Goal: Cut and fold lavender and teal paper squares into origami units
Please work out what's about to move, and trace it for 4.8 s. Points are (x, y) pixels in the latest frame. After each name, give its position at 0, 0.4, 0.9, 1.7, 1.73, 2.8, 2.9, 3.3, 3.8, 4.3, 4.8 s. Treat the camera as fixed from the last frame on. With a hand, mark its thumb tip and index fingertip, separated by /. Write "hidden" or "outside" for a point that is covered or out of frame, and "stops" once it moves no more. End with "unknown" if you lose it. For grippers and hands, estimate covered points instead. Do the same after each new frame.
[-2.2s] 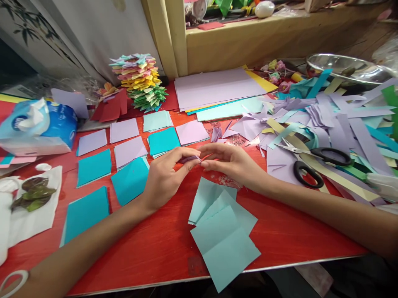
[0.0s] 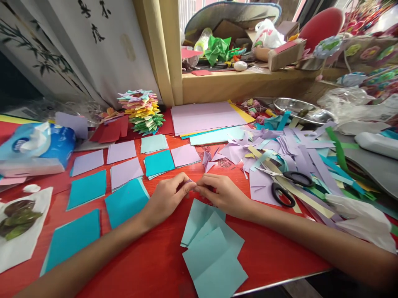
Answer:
small folded lavender paper unit: (190, 182) (191, 184) (215, 148) hidden hidden hidden hidden hidden hidden hidden hidden
light teal paper square: (215, 265) (215, 265) (215, 265) (209, 249) (209, 249) (198, 205) (197, 206) (196, 206) (193, 211) (183, 196) (186, 195)
light teal creased paper square: (225, 233) (225, 233) (225, 233) (213, 214) (213, 214) hidden hidden hidden hidden (194, 206) (189, 207)
light teal paper square: (200, 218) (200, 218) (200, 218) (201, 189) (201, 189) (205, 217) stops
left hand: (192, 184)/(190, 192) (188, 182)/(195, 186) (192, 185)/(192, 179) (203, 211)/(204, 192) (203, 214)/(206, 194) (193, 189)/(193, 182) (192, 186)/(192, 182) (191, 184)/(192, 181) (192, 184)/(197, 183) (186, 177)/(189, 177) (181, 174)/(183, 173)
right hand: (196, 189)/(197, 195) (200, 185)/(198, 193) (223, 139)/(227, 156) (203, 181)/(203, 184) (203, 181)/(203, 184) (204, 182)/(199, 182) (204, 183)/(200, 184) (207, 186)/(201, 187) (204, 190)/(197, 180) (201, 189)/(200, 186) (198, 185)/(199, 179)

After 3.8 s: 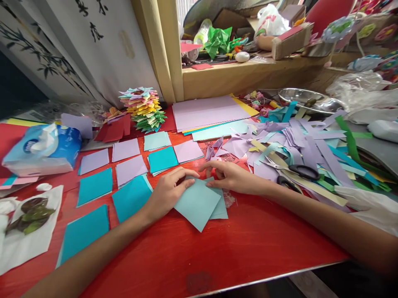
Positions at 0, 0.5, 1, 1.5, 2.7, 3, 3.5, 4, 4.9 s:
light teal paper square: (198, 204) (187, 190) (191, 189) (205, 184) (196, 181) (198, 180) (199, 179) (200, 180) (194, 188)
light teal creased paper square: hidden (198, 200) (194, 201) (189, 202) (183, 209) stops
left hand: (196, 178)/(201, 178) (190, 172)/(192, 172) (184, 169)/(187, 168) (185, 169)/(192, 166) (186, 180)/(194, 173) (188, 182)/(197, 173) (189, 182)/(199, 174) (189, 178)/(196, 176) (187, 171)/(185, 182)
right hand: (208, 185)/(201, 175) (205, 183)/(204, 181) (201, 179)/(203, 173) (212, 163)/(216, 171) (198, 164)/(194, 173) (197, 164)/(190, 170) (196, 166)/(194, 174) (196, 169)/(195, 174) (192, 184)/(182, 168)

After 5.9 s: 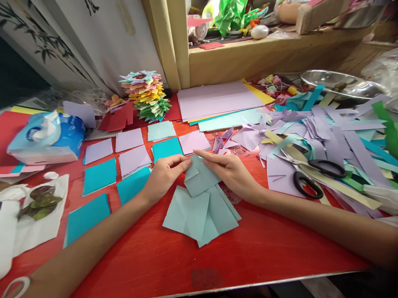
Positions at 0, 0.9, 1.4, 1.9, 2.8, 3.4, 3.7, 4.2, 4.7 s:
light teal paper square: (201, 175) (198, 178) (197, 180) (197, 180) (199, 182) (208, 163) (206, 160) (202, 164) (202, 165)
left hand: (193, 159)/(195, 167) (194, 161)/(192, 171) (194, 163)/(195, 170) (194, 163)/(194, 170) (192, 161)/(190, 169) (196, 165)/(191, 174) stops
right hand: (206, 161)/(193, 151) (204, 159)/(191, 161) (199, 166)/(190, 166) (198, 167)/(193, 171) (198, 167)/(201, 175) (209, 152)/(204, 147) (203, 166)/(200, 160) (200, 172)/(196, 163) (201, 174)/(197, 166)

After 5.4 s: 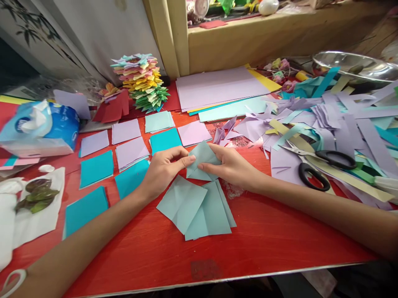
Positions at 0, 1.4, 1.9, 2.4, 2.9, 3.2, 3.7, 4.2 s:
light teal paper square: (203, 162) (199, 167) (201, 167) (199, 166) (200, 169) (200, 174) (190, 147) (201, 143)
left hand: (195, 155)/(192, 165) (193, 153)/(197, 158) (195, 153)/(196, 160) (194, 152)/(194, 157) (195, 154)/(194, 160) (197, 154)/(196, 161) (175, 138)/(176, 145) (194, 152)/(191, 157)
right hand: (201, 165)/(199, 163) (207, 160)/(187, 146) (202, 155)/(191, 140) (198, 157)/(195, 168) (196, 160)/(216, 169) (196, 162)/(216, 171) (208, 138)/(203, 150) (202, 152)/(203, 160)

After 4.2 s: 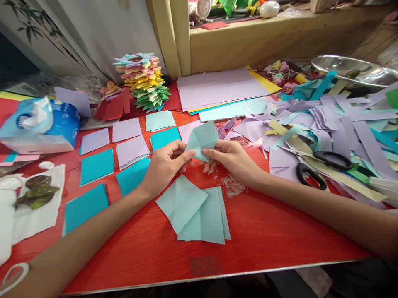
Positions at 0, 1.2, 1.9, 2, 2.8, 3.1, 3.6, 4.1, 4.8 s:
light teal paper square: (202, 142) (201, 150) (201, 147) (201, 147) (200, 149) (200, 150) (199, 150) (202, 157) (203, 160)
left hand: (195, 151)/(191, 156) (196, 151)/(193, 157) (200, 156)/(197, 160) (200, 156)/(197, 160) (197, 152)/(193, 163) (193, 150)/(191, 166) (189, 147)/(191, 146) (191, 150)/(192, 146) (190, 150)/(196, 150)
right hand: (202, 150)/(204, 158) (202, 151)/(202, 157) (201, 154)/(199, 158) (201, 154)/(199, 158) (200, 158)/(198, 160) (200, 157)/(197, 159) (198, 156)/(199, 161) (209, 144)/(199, 144) (209, 147)/(202, 147)

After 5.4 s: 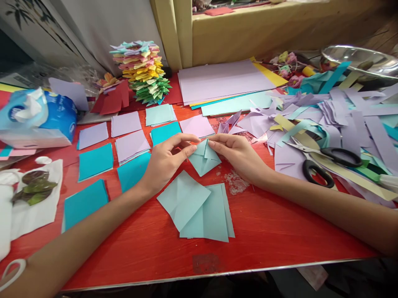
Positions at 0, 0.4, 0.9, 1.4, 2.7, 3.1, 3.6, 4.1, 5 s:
light teal paper square: (204, 158) (206, 159) (208, 159) (204, 150) (203, 150) (202, 151) (203, 149) (198, 163) (212, 156)
left hand: (197, 146)/(200, 143) (197, 149)/(205, 146) (201, 153)/(205, 152) (199, 148)/(197, 145) (195, 145)/(198, 145) (200, 151)/(201, 143) (198, 148)/(200, 139) (200, 150)/(201, 150) (199, 148)/(200, 149)
right hand: (209, 142)/(199, 144) (209, 142)/(201, 146) (210, 141)/(205, 148) (208, 143)/(204, 148) (214, 146)/(202, 147) (211, 144)/(201, 137) (211, 139)/(210, 142) (203, 160)/(214, 167) (209, 144)/(218, 157)

